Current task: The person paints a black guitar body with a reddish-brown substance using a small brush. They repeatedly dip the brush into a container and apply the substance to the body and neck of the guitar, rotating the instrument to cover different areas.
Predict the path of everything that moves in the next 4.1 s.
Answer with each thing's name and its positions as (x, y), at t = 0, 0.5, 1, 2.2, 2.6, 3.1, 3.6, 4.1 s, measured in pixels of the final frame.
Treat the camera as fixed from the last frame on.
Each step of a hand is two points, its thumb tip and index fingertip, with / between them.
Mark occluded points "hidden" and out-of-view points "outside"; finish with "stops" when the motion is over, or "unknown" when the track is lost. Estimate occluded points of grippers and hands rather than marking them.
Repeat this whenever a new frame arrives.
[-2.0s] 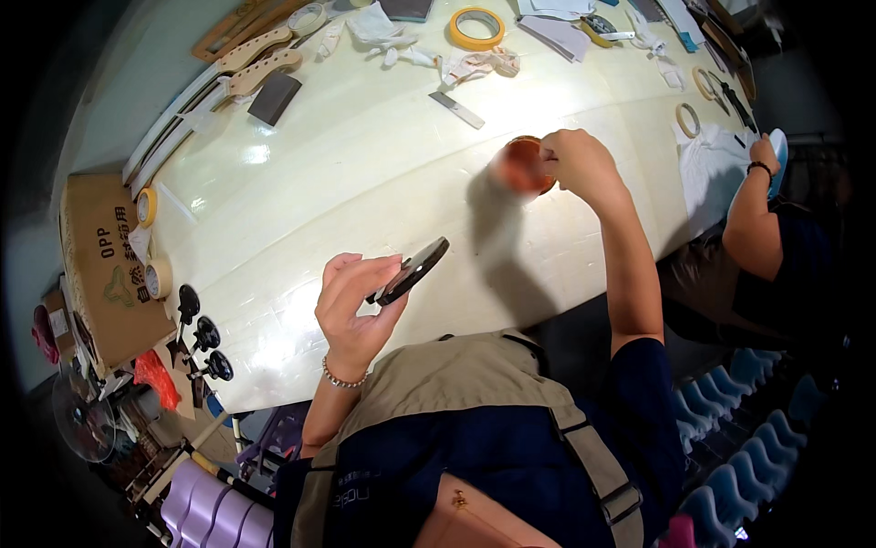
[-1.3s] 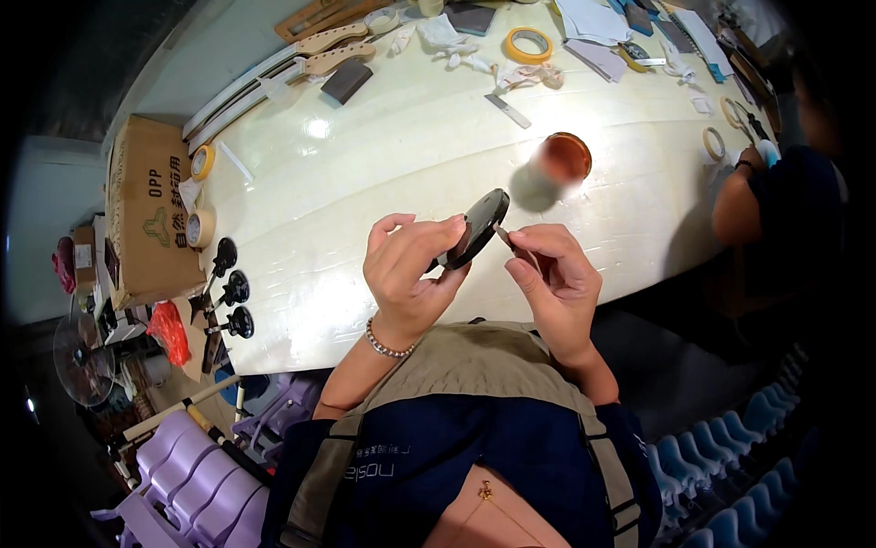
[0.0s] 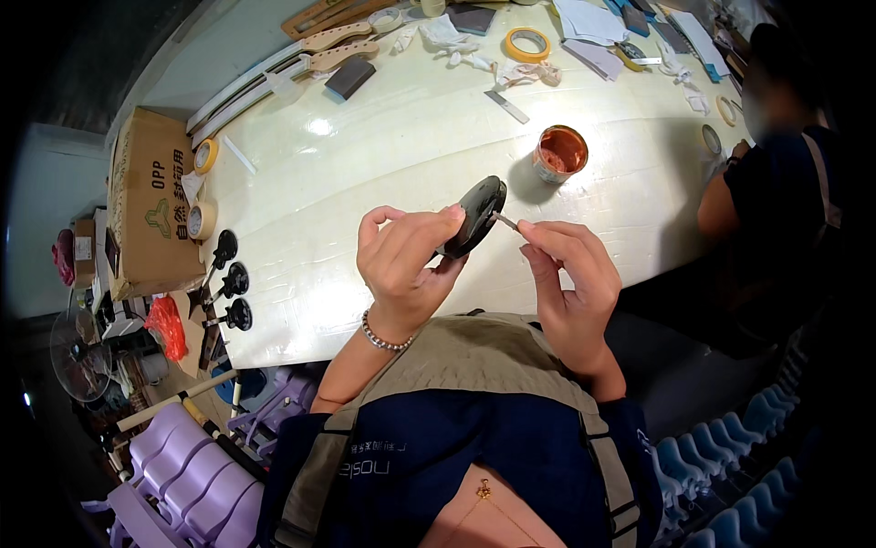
small metal spatula applicator: (512, 225) (509, 226) (503, 233) (507, 225) (507, 232) (501, 229) (499, 241) (511, 222)
right hand: (527, 249)/(531, 226) (531, 246)/(531, 226) (516, 253)/(517, 232) (530, 249)/(528, 228) (531, 252)/(527, 232) (524, 252)/(517, 231) (531, 267)/(519, 242) (544, 253)/(531, 224)

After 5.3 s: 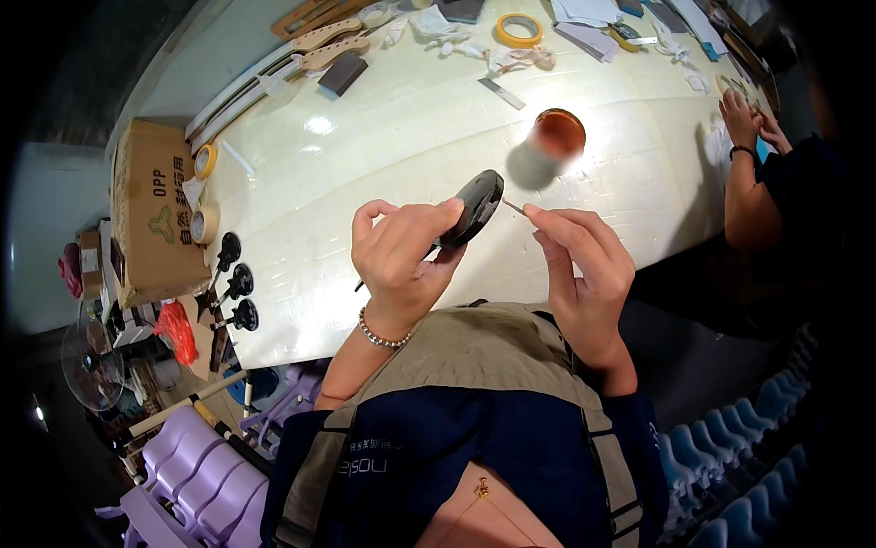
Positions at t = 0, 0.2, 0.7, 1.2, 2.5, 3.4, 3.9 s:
small metal spatula applicator: (517, 210) (509, 211) (517, 212) (497, 239) (506, 223) (490, 248) hidden
left hand: (452, 230)/(457, 207) (449, 228)/(455, 211) (455, 230)/(460, 211) (458, 233)/(463, 212) (452, 227)/(459, 209) (453, 231)/(460, 211) (447, 239)/(467, 234)
right hand: (544, 235)/(538, 211) (543, 239)/(530, 210) (541, 237)/(533, 211) (536, 258)/(523, 232) (544, 240)/(529, 216) (519, 267)/(511, 243) (518, 243)/(518, 192)

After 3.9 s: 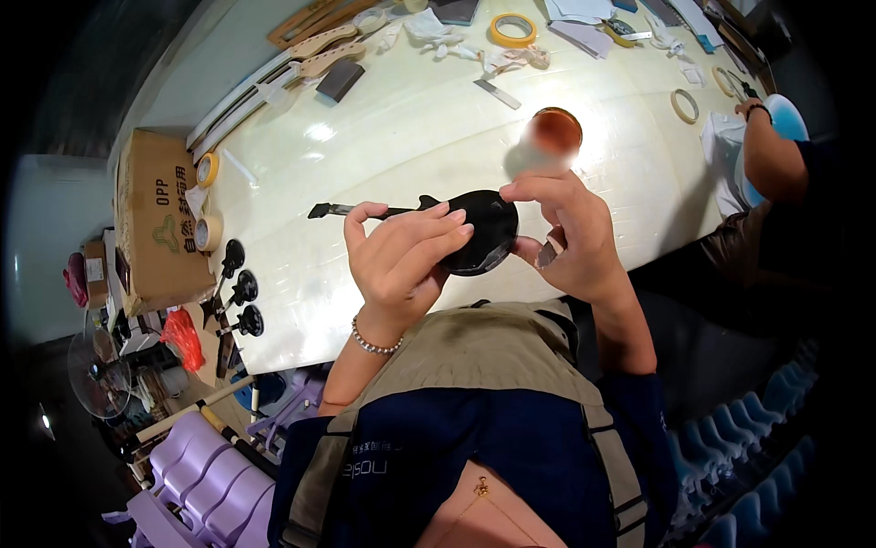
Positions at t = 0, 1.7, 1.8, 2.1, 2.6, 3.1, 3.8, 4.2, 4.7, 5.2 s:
black miniature guitar: (463, 222) (455, 242) (454, 240) (432, 213) (430, 208) (433, 211) (421, 197) (418, 190) (415, 184) (404, 180)
small metal spatula applicator: hidden (542, 219) (544, 218) (541, 233) (534, 241) (527, 230) (552, 187) (541, 185) (525, 181) (506, 177)
left hand: (444, 239)/(462, 234) (453, 258)/(438, 236) (449, 254)/(435, 232) (377, 201)/(377, 210) (371, 194)/(371, 206) (376, 200)/(377, 206) (450, 209)/(443, 199) (446, 194)/(435, 184) (442, 188)/(428, 180) (438, 190)/(425, 176)
right hand: (514, 241)/(510, 190) (493, 254)/(495, 231) (495, 251)/(496, 229) (541, 211)/(499, 225) (557, 193)/(499, 225) (501, 221)/(503, 223) (535, 193)/(541, 183) (578, 142)/(574, 141) (556, 140)/(557, 138) (534, 188)/(522, 170)

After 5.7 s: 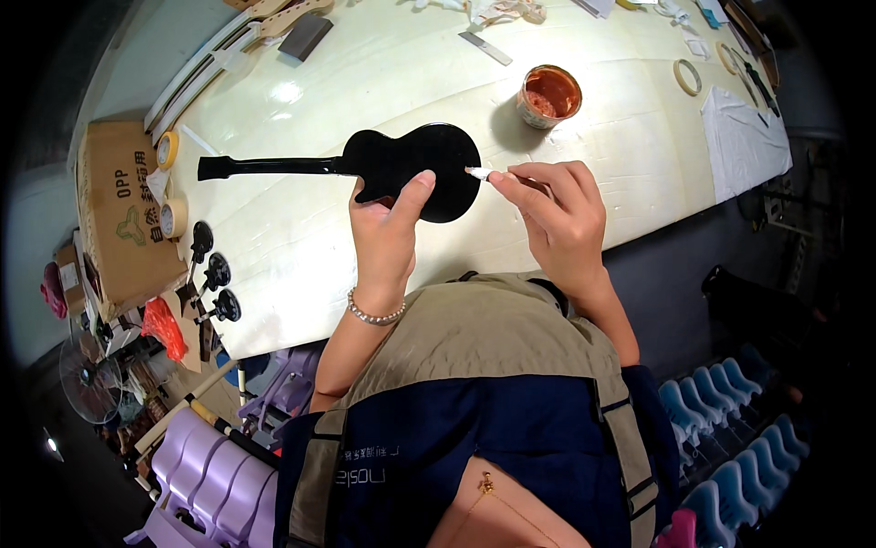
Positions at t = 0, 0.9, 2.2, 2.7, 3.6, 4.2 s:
black miniature guitar: (381, 164) (379, 170) (386, 168) (401, 159) (441, 190) (448, 196)
small metal spatula applicator: (486, 174) (485, 196) (506, 183) (502, 179) (567, 168) (574, 176)
left hand: (428, 177)/(411, 156) (426, 183)/(407, 160) (435, 181)/(415, 159) (420, 179)/(427, 171) (391, 194)/(386, 170) (408, 211)/(406, 189)
right hand: (524, 193)/(504, 175) (528, 210)/(507, 190) (490, 197)/(489, 149) (479, 186)/(481, 164) (507, 204)/(537, 149) (512, 203)/(551, 152)

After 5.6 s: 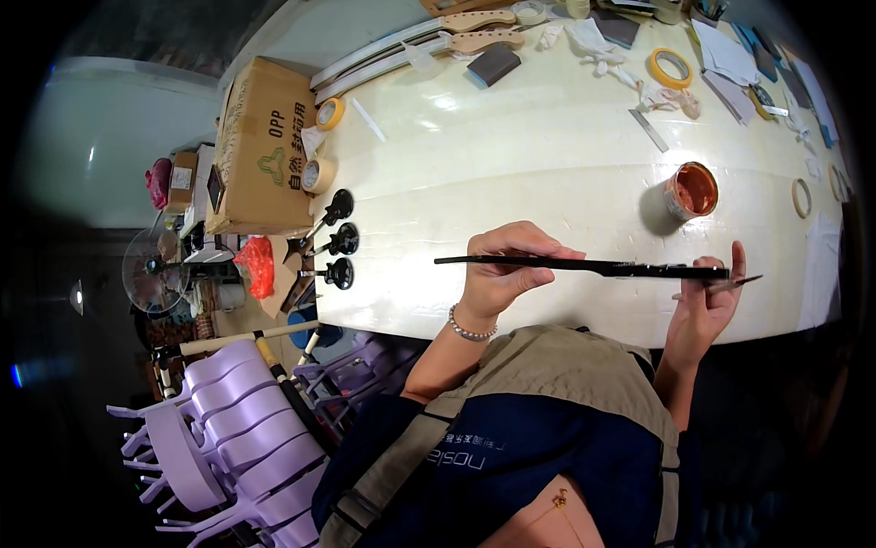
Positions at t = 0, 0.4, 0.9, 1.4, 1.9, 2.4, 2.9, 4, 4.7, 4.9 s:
black miniature guitar: (609, 269) (644, 245) (656, 247) (611, 209) (586, 200) (592, 206) (585, 198) (570, 180) (550, 184) (548, 184)
small metal spatula applicator: (736, 284) (742, 192) (729, 173) (707, 160) (591, 337) (571, 351) (578, 344) (579, 363) (594, 340) (626, 305)
left hand: (554, 278)/(555, 249) (586, 286)/(592, 266) (573, 259)/(597, 286) (581, 247)/(596, 262) (569, 263)/(584, 269) (576, 266)/(590, 272) (571, 261)/(585, 265) (563, 244)/(577, 246) (552, 238)/(564, 239) (550, 235)/(562, 237)
right hand: (692, 270)/(726, 244) (701, 209)/(717, 158) (702, 207)/(699, 141) (702, 180)/(697, 157) (619, 346)/(607, 335) (612, 359)/(592, 347) (614, 354)/(597, 343) (619, 360)/(605, 351) (620, 348)/(611, 333) (649, 315)/(647, 299)

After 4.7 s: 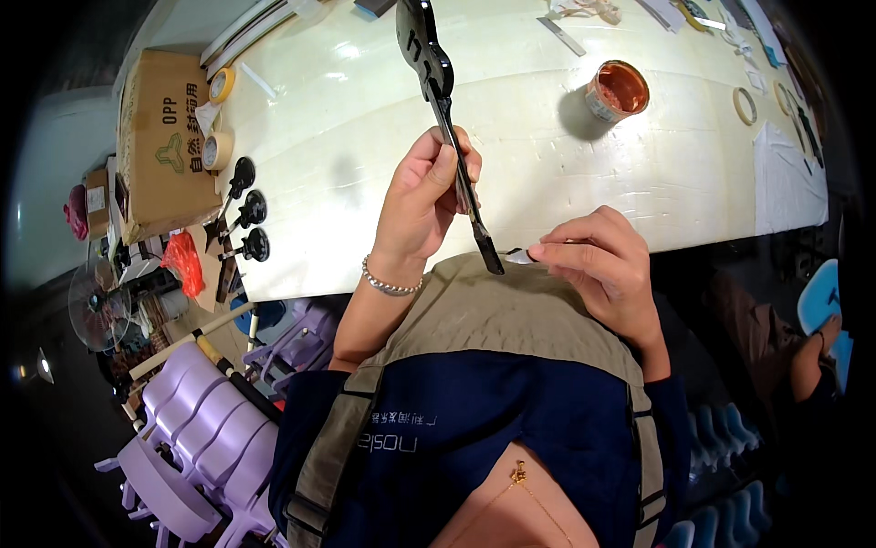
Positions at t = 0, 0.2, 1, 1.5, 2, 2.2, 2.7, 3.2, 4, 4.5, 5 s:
black miniature guitar: (437, 86) (435, 88) (416, 79) (413, 76) (433, 65) (439, 59) (448, 36) (455, 42) (456, 40) (450, 36) (447, 38)
small metal spatula applicator: (524, 256) (556, 211) hidden hidden (643, 97) (624, 96) (549, 214) (526, 244) (519, 259) (526, 236) (524, 230)
left hand: (448, 146)/(466, 146) (447, 144)/(463, 145) (425, 125)/(436, 126) (422, 122)/(433, 122) (439, 108)/(454, 112) (447, 111)/(462, 115) (453, 97)/(473, 98) (457, 109)/(480, 111) (457, 102)/(481, 106) (452, 102)/(475, 103) (450, 100)/(475, 103)
right hand: (558, 262)/(543, 245) (587, 220)/(580, 201) (617, 100)/(612, 98) (617, 92)/(617, 93) (651, 101)/(654, 102) (637, 101)/(636, 102) (594, 216)/(575, 200) (578, 253)/(555, 243) (568, 257)/(549, 249) (579, 244)/(556, 233) (564, 237)/(550, 226)

